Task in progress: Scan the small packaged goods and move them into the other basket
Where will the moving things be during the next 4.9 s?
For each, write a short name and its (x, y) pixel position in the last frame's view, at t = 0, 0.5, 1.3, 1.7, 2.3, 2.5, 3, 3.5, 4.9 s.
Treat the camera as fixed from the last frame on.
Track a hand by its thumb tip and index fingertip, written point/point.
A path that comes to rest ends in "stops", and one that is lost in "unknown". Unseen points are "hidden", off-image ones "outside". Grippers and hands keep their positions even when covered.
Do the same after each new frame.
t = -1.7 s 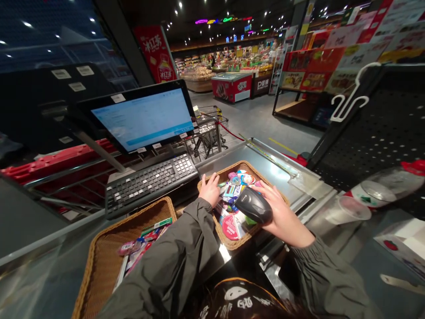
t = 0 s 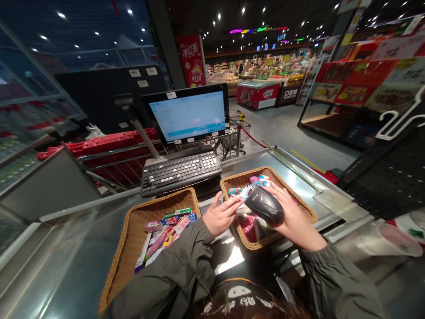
black handheld barcode scanner: (264, 205) (284, 206) (283, 199) (289, 200) (290, 200) (285, 200) (253, 206) (218, 221) (195, 240)
clear pink box with white label: (244, 196) (246, 200) (250, 206) (249, 206) (255, 194) (249, 186) (213, 189) (175, 206) (150, 228)
left hand: (235, 213)/(243, 207) (263, 208)/(268, 207) (238, 214)/(244, 196) (235, 211)/(245, 198) (249, 202)/(253, 184) (243, 196)/(244, 177) (207, 201)/(206, 181) (173, 220)/(169, 200) (151, 238)/(148, 220)
right hand: (267, 215)/(259, 195) (285, 217)/(282, 193) (286, 210)/(280, 191) (290, 212)/(285, 191) (291, 210)/(288, 189) (287, 210)/(283, 189) (258, 215)/(249, 198) (228, 228)/(215, 212) (200, 248)/(191, 231)

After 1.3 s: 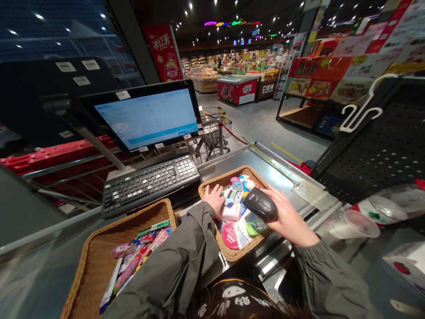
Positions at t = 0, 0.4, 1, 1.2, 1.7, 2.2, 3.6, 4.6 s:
black handheld barcode scanner: (260, 205) (266, 205) (267, 205) (261, 206) (227, 220) (189, 245) (161, 274) (161, 274)
clear pink box with white label: (231, 211) (230, 211) (234, 200) (226, 194) (181, 206) (135, 234) (109, 263) (114, 314)
left hand: (220, 222)/(224, 201) (216, 219)/(227, 202) (228, 210)/(231, 190) (220, 206)/(220, 185) (176, 221)/(173, 198) (134, 252)/(126, 228) (112, 274)/(106, 253) (109, 315)/(115, 278)
right hand: (264, 216)/(257, 196) (267, 217)/(261, 196) (268, 217)/(264, 194) (264, 217)/(259, 195) (233, 230)/(223, 211) (200, 252)/(185, 234) (167, 283)/(156, 263) (167, 286)/(155, 264)

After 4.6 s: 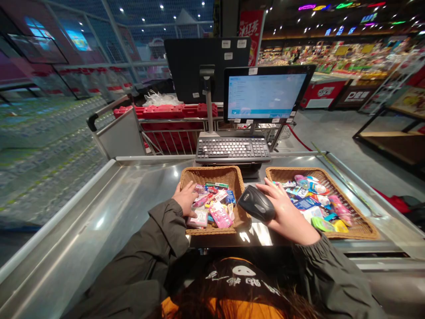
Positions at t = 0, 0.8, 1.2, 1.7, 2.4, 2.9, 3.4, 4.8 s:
black handheld barcode scanner: (256, 204) (346, 200) (375, 203) (374, 203) (364, 201) (309, 198) (281, 198) (264, 199)
clear flat box with white label and red edge: hidden hidden hidden hidden (308, 171) (263, 170) (235, 171) (214, 201)
left hand: (195, 216)/(198, 198) (278, 200)/(282, 188) (309, 215)/(304, 207) (313, 207)/(310, 211) (291, 169)/(290, 172) (251, 167)/(250, 171) (223, 169)/(224, 172) (206, 195)/(206, 199)
right hand: (260, 213)/(252, 195) (346, 213)/(347, 187) (373, 217)/(378, 191) (371, 215)/(374, 192) (361, 214)/(363, 189) (316, 208)/(307, 190) (289, 208)/(278, 189) (270, 209)/(262, 194)

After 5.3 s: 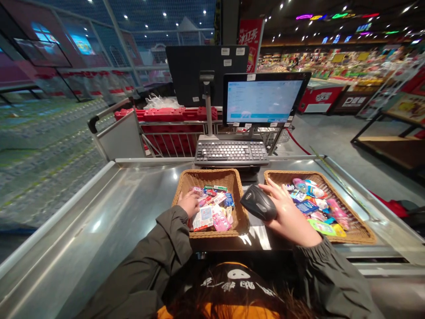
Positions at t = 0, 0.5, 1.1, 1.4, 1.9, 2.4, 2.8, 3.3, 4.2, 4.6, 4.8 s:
black handheld barcode scanner: (258, 204) (269, 202) (319, 203) (341, 206) (350, 206) (356, 210) (344, 207) (298, 203) (280, 206) (275, 205) (272, 205)
clear flat box with white label and orange-red edge: hidden hidden hidden hidden hidden (313, 213) (302, 188) (269, 184) (253, 187) (241, 191) (230, 201)
left hand: (197, 209)/(198, 212) (204, 205)/(205, 203) (257, 203)/(257, 198) (290, 210)/(286, 209) (308, 224)/(298, 215) (305, 205)/(304, 208) (285, 180)/(286, 182) (257, 178)/(257, 180) (241, 181)/(241, 183) (230, 185)/(231, 187) (221, 193)/(221, 196)
right hand: (265, 214)/(256, 197) (276, 214)/(268, 196) (323, 217)/(318, 196) (340, 218)/(338, 198) (350, 218)/(348, 198) (356, 222)/(354, 199) (345, 219)/(341, 196) (303, 213)/(295, 193) (288, 216)/(277, 192) (283, 215)/(272, 195) (279, 215)/(270, 197)

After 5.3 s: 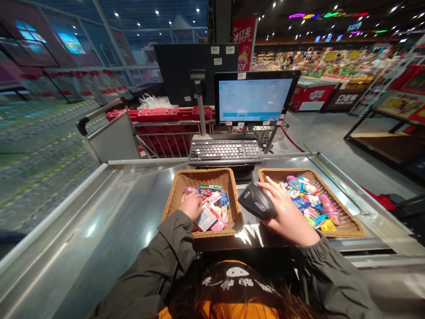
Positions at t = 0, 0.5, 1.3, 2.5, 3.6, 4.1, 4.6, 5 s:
black handheld barcode scanner: (256, 202) (254, 202) (342, 199) (359, 199) (277, 201) (257, 206) (247, 206) (246, 207)
blue candy stick pack: hidden hidden hidden hidden (253, 177) (232, 181) (219, 183) (216, 183)
left hand: (202, 208)/(202, 212) (210, 214)/(212, 208) (283, 216)/(280, 203) (299, 191)/(298, 191) (238, 181)/(238, 180) (222, 186)/(223, 183) (211, 187)/(213, 184) (210, 187)/(211, 184)
right hand: (264, 212)/(254, 196) (262, 213)/(253, 195) (338, 211)/(342, 188) (354, 208)/(359, 188) (284, 212)/(274, 191) (263, 215)/(254, 193) (251, 216)/(244, 199) (251, 216)/(242, 198)

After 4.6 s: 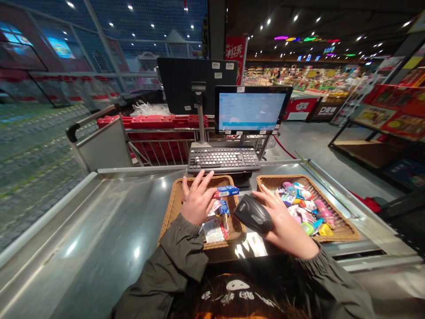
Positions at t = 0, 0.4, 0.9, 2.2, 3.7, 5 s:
black handheld barcode scanner: (253, 214) (251, 215) (253, 217) (256, 219) (345, 215) (269, 203)
blue candy stick pack: (226, 191) (224, 192) (220, 194) (198, 217) (229, 210) hidden
round pink-red candy tub: (285, 223) (285, 223) (285, 223) (285, 223) (285, 223) (237, 183)
left hand: (216, 196)/(217, 192) (214, 196)/(215, 193) (209, 197)/(211, 195) (189, 230)/(193, 221) (286, 219)/(285, 217) (229, 180)/(227, 182)
right hand: (257, 224)/(249, 207) (257, 224)/(247, 206) (259, 226)/(250, 209) (260, 229)/(252, 210) (344, 227)/(340, 206) (277, 213)/(267, 195)

